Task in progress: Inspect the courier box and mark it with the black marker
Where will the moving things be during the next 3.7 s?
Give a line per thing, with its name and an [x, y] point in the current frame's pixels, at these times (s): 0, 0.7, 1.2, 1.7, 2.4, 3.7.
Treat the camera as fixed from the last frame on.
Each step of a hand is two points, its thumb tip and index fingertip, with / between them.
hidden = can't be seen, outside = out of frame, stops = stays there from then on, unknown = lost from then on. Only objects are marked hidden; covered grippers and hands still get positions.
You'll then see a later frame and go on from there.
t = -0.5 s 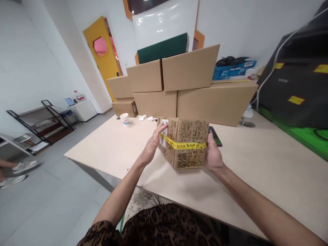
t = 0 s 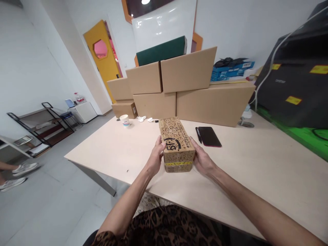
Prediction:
speckled SF courier box with yellow tape: [176, 144] [173, 134] [185, 141] [189, 147] [169, 145] [178, 145]
left hand: [166, 142]/[166, 132] [156, 144]/[160, 131] [191, 167]/[192, 148] [155, 150]/[160, 139] unknown
right hand: [191, 137]/[181, 134] [204, 133]/[185, 133] [207, 130]/[197, 130] [220, 126]/[200, 130] [187, 140]/[190, 133] [192, 149]/[187, 131]

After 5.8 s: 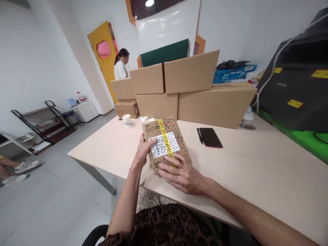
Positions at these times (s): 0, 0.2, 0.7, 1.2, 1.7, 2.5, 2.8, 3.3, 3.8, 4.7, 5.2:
speckled SF courier box with yellow tape: [166, 144] [165, 146] [178, 142] [177, 148] [180, 142] [184, 141] [182, 143] [179, 132] [165, 131] [174, 128] [180, 131]
black marker pen: [200, 136] [200, 136] [200, 136] [200, 136] [200, 136] [200, 136] [200, 136] [200, 136] [200, 136] [199, 132] [220, 124]
left hand: [155, 140]/[151, 133] [156, 143]/[150, 131] [167, 163]/[150, 131] [164, 164]/[155, 134] [167, 161]/[157, 128] [180, 166]/[174, 145] [171, 149]/[161, 133] [173, 154]/[162, 135] [181, 148]/[144, 133] [169, 149]/[152, 121] [171, 150]/[161, 120]
right hand: [169, 179]/[158, 173] [175, 161]/[179, 144] [189, 158]/[194, 122] [185, 164]/[197, 128] [188, 161]/[198, 124] [206, 133]/[196, 122] [202, 138]/[192, 126] [188, 151]/[194, 131] [175, 164]/[180, 147] [200, 138]/[200, 134] [203, 127]/[211, 129]

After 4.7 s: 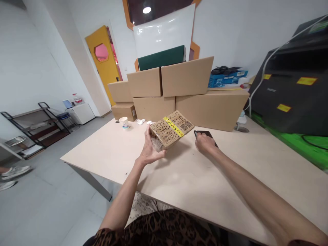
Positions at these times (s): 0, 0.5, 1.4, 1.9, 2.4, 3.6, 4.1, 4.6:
speckled SF courier box with yellow tape: [171, 131] [178, 133] [179, 137] [180, 138] [180, 137] [166, 135] [165, 145] hidden
black marker pen: [196, 135] [216, 126] [207, 145] [206, 139] [203, 144] [202, 138] stops
left hand: [167, 151]/[149, 124] [168, 153]/[159, 122] [169, 157]/[161, 127] [170, 158]/[162, 128] [170, 157]/[162, 128] [153, 135]/[139, 124] [141, 132]/[142, 132] [153, 137]/[154, 137]
right hand: [197, 141]/[197, 137] [200, 129]/[207, 131] [179, 140]/[181, 143] [178, 138]/[182, 145] [176, 143]/[183, 149] [194, 129]/[191, 136] [183, 139]/[176, 142] unknown

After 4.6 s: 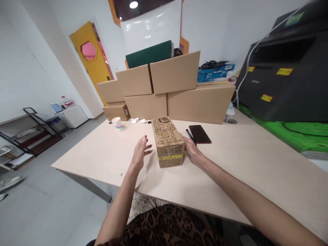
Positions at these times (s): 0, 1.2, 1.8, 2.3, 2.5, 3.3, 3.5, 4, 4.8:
speckled SF courier box with yellow tape: hidden [165, 140] [164, 133] [164, 146] [163, 149] [171, 146] [169, 146] [170, 144] [158, 145]
left hand: [146, 136]/[148, 135] [150, 144]/[148, 135] [143, 147]/[139, 137] [138, 140]/[134, 133] [142, 147]/[142, 142] [161, 158]/[153, 145] [166, 165]/[159, 147] [165, 167]/[157, 149] [150, 159]/[144, 144]

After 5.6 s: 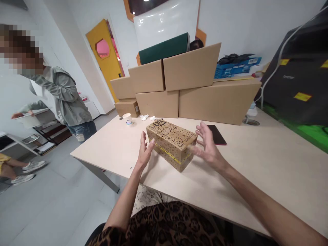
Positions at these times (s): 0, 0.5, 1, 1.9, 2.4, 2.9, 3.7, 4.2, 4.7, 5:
speckled SF courier box with yellow tape: [171, 143] [171, 144] [170, 141] [172, 141] [171, 139] [170, 140] hidden hidden [164, 142] [164, 142]
black marker pen: [205, 133] [205, 133] [205, 133] [203, 126] [230, 121] [208, 124] [203, 151] [203, 155] stops
black smartphone with pink edge: [216, 135] [216, 135] [216, 135] [216, 135] [216, 135] [216, 135] [216, 135] [209, 132] [210, 132] [208, 119]
left hand: [154, 139]/[145, 129] [153, 158]/[144, 134] [155, 163]/[145, 130] [159, 161]/[145, 131] stops
right hand: [188, 147]/[198, 122] [188, 162]/[193, 126] [204, 135]/[205, 119] [197, 131]/[203, 130] [201, 124]/[206, 128] [186, 128]/[190, 134] [197, 155]/[209, 158] [204, 136]/[217, 131] [205, 132]/[212, 133] [211, 119]/[211, 119]

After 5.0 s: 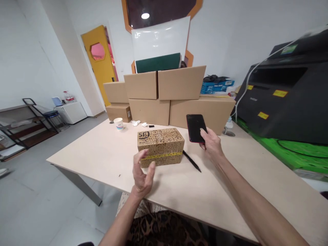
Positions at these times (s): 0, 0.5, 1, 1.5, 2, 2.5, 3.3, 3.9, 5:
black marker pen: [192, 161] [192, 161] [192, 161] [192, 161] [192, 161] [192, 161] [190, 142] hidden hidden
black smartphone with pink edge: [197, 128] [180, 140] [180, 140] [183, 139] [202, 139] [199, 144] stops
left hand: [152, 163]/[144, 149] [178, 155]/[175, 145] [177, 152]/[174, 145] [176, 154]/[172, 143] [161, 159]/[155, 145] [153, 159]/[147, 146] [133, 152]/[128, 145] unknown
right hand: [199, 129]/[198, 129] [178, 142]/[176, 133] [176, 143]/[176, 133] [181, 141]/[181, 131] [202, 135]/[203, 137] [201, 145]/[201, 144] [186, 144]/[186, 149] [192, 132]/[178, 135] [190, 135]/[182, 137]

